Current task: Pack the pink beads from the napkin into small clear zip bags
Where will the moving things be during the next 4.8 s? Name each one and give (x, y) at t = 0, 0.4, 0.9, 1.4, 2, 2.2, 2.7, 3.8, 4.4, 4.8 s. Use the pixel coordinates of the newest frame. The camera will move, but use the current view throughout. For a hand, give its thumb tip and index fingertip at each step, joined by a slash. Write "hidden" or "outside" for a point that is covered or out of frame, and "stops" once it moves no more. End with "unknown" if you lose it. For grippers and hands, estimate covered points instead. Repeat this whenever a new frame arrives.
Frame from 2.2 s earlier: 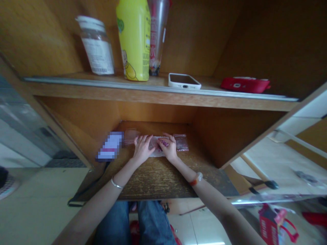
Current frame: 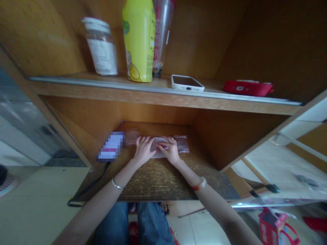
left hand: (156, 148)/(156, 139) (154, 144)/(151, 135) (155, 144)/(152, 136) (157, 146)/(154, 136) (156, 147)/(154, 138) (157, 145)/(152, 139) (151, 138)/(149, 139) (154, 140)/(152, 141) (156, 142)/(156, 143) (157, 143)/(158, 145)

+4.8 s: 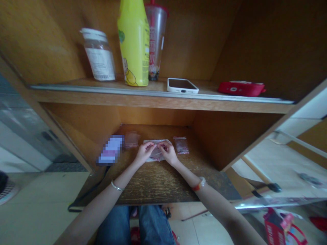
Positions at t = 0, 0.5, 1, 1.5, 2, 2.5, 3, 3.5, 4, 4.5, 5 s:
small clear zip bag: (157, 152) (157, 152) (157, 152) (157, 153) (159, 154) (186, 150) stops
small clear zip bag: (131, 140) (131, 140) (131, 140) (131, 140) (131, 140) (131, 140) (131, 140) (130, 137) (131, 138) (133, 139) (144, 138)
left hand: (156, 145)/(157, 147) (155, 144)/(157, 145) (155, 144)/(156, 145) (156, 145)/(158, 147) (155, 146)/(155, 147) (155, 158)/(152, 148) (152, 156)/(152, 147) (133, 146)/(134, 141) (137, 145)/(136, 144) (137, 142)/(138, 139) (143, 142)/(145, 138)
right hand: (158, 145)/(157, 147) (158, 145)/(157, 146) (158, 145)/(157, 146) (157, 147)/(157, 148) (160, 147)/(160, 148) (186, 145)/(184, 144) (182, 148)/(182, 139) (172, 143)/(172, 136) (154, 147)/(150, 144) (150, 153)/(146, 153) (149, 151)/(148, 149)

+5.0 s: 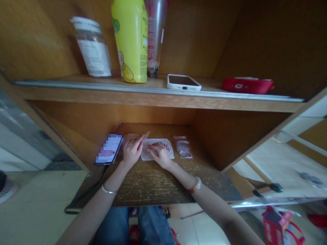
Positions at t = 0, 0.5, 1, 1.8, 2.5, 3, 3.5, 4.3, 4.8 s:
small clear zip bag: (143, 138) (153, 138) (152, 143) (152, 141) (147, 141) (150, 140) (150, 148) stops
left hand: (142, 142)/(144, 137) (151, 149)/(157, 142) (151, 148)/(153, 143) (146, 145)/(146, 146) (151, 150)/(151, 151) (152, 154)/(157, 140) (154, 153)/(155, 141) (154, 148)/(146, 136) (155, 153)/(151, 144)
right hand: (149, 151)/(147, 148) (155, 145)/(150, 144) (154, 146)/(152, 146) (154, 146)/(155, 147) (153, 149)/(150, 145) (152, 149)/(152, 143) (152, 149)/(151, 145) (156, 149)/(156, 149) (157, 146)/(156, 146)

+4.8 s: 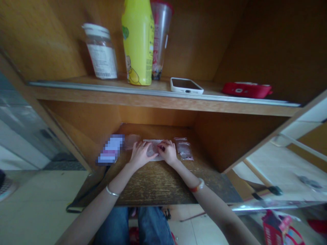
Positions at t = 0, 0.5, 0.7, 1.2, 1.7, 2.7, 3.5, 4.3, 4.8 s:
right hand: (158, 147)/(157, 147) (157, 147)/(158, 150) (158, 151)/(161, 156) (158, 148)/(159, 149) (158, 145)/(157, 143) (159, 144)/(157, 143) (160, 145)/(158, 145) (160, 151)/(161, 151) (161, 144)/(159, 144)

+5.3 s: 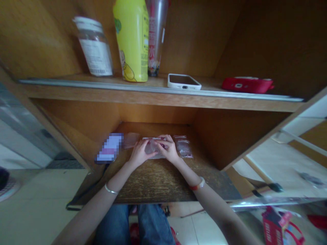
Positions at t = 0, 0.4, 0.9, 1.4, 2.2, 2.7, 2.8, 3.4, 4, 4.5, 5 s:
small clear zip bag: (150, 147) (149, 146) (150, 147) (153, 148) (153, 147) (153, 147) (153, 147) (154, 150) (154, 149) (162, 147) (185, 151)
left hand: (156, 152)/(152, 141) (155, 149)/(151, 138) (153, 150)/(151, 139) (151, 144)/(149, 140) (147, 140)/(148, 142) (149, 141)/(149, 142) (149, 142)/(150, 142) (151, 143)/(151, 143) (151, 143)/(152, 143) (160, 139)/(161, 139) (186, 144)/(186, 145)
right hand: (156, 143)/(154, 141) (159, 149)/(160, 149) (156, 143)/(154, 143) (158, 142)/(156, 138) (158, 141)/(156, 137) (156, 143)/(155, 143) (156, 143)/(155, 143) (154, 144)/(153, 144) (154, 144)/(153, 145) (163, 140)/(161, 141) (190, 146)/(186, 145)

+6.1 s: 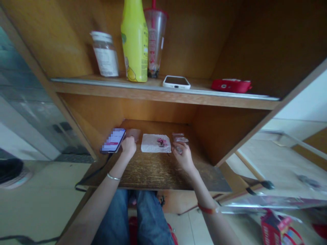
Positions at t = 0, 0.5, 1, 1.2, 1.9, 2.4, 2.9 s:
small clear zip bag: (133, 135) (132, 135) (147, 134) (149, 133) (149, 141) stops
left hand: (131, 141)/(132, 141) (136, 140)/(136, 141) (150, 144)/(153, 138) (147, 141)/(149, 133) (149, 141)/(152, 140) (150, 142)/(151, 142) (148, 143)/(150, 145)
right hand: (174, 148)/(172, 144) (154, 155)/(151, 155) (149, 143)/(146, 141) (151, 141)/(148, 133) (152, 140)/(150, 141) (152, 140)/(151, 142) (152, 142)/(151, 144)

